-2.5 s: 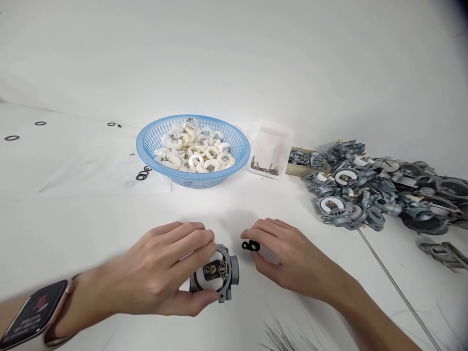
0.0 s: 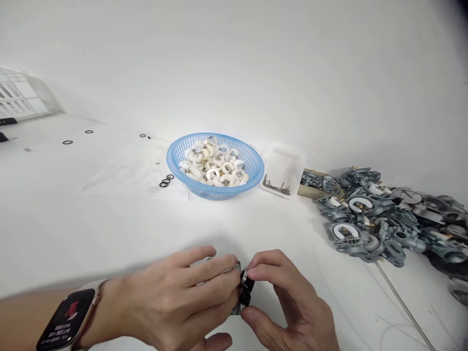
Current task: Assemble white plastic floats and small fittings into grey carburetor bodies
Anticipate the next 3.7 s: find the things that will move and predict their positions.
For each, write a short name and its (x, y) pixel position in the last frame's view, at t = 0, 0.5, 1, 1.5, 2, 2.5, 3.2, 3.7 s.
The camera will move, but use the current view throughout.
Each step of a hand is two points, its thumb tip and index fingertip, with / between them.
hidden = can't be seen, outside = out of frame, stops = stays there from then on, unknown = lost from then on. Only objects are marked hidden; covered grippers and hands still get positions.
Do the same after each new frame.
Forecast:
black ring-shaped fitting with metal hook: (246, 289) (250, 288) (246, 309) (240, 311) (237, 317) (237, 314) (237, 318) (235, 322)
left hand: (230, 330)/(233, 298) (231, 309)/(229, 296) (235, 313)/(240, 289) (233, 321)/(232, 301) (234, 325)/(233, 309) (236, 327)/(233, 309) (236, 329)/(232, 308) (240, 329)/(236, 312)
right hand: (246, 301)/(249, 276) (255, 304)/(256, 270) (266, 323)/(249, 262) (255, 315)/(239, 289) (242, 319)/(238, 308) (244, 309)/(236, 298) (241, 322)/(239, 315) (240, 328)/(237, 327)

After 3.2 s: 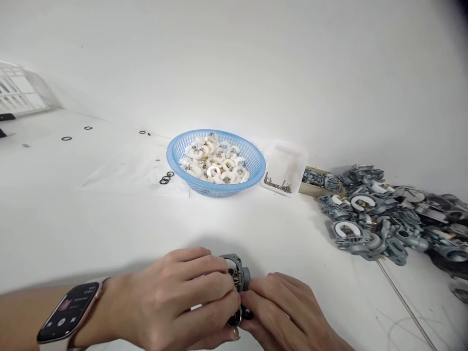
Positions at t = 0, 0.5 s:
right hand: (243, 319)/(241, 312) (242, 326)/(238, 324)

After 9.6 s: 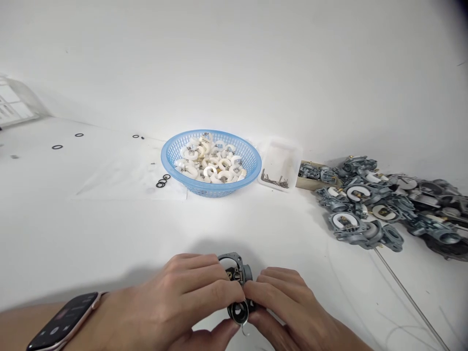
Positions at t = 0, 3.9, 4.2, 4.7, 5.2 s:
black ring-shaped fitting with metal hook: (241, 310) (237, 327) stops
right hand: (249, 315)/(242, 309) (252, 327)/(241, 325) (253, 328)/(241, 322) (252, 327)/(244, 324) (251, 330)/(243, 327)

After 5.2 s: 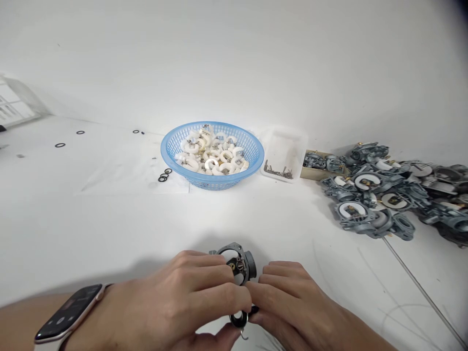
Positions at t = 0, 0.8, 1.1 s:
left hand: (241, 327)/(250, 317) (237, 319)/(250, 314) (235, 320)/(246, 311)
right hand: (255, 317)/(248, 314) (257, 305)/(245, 302) (257, 304)/(243, 300)

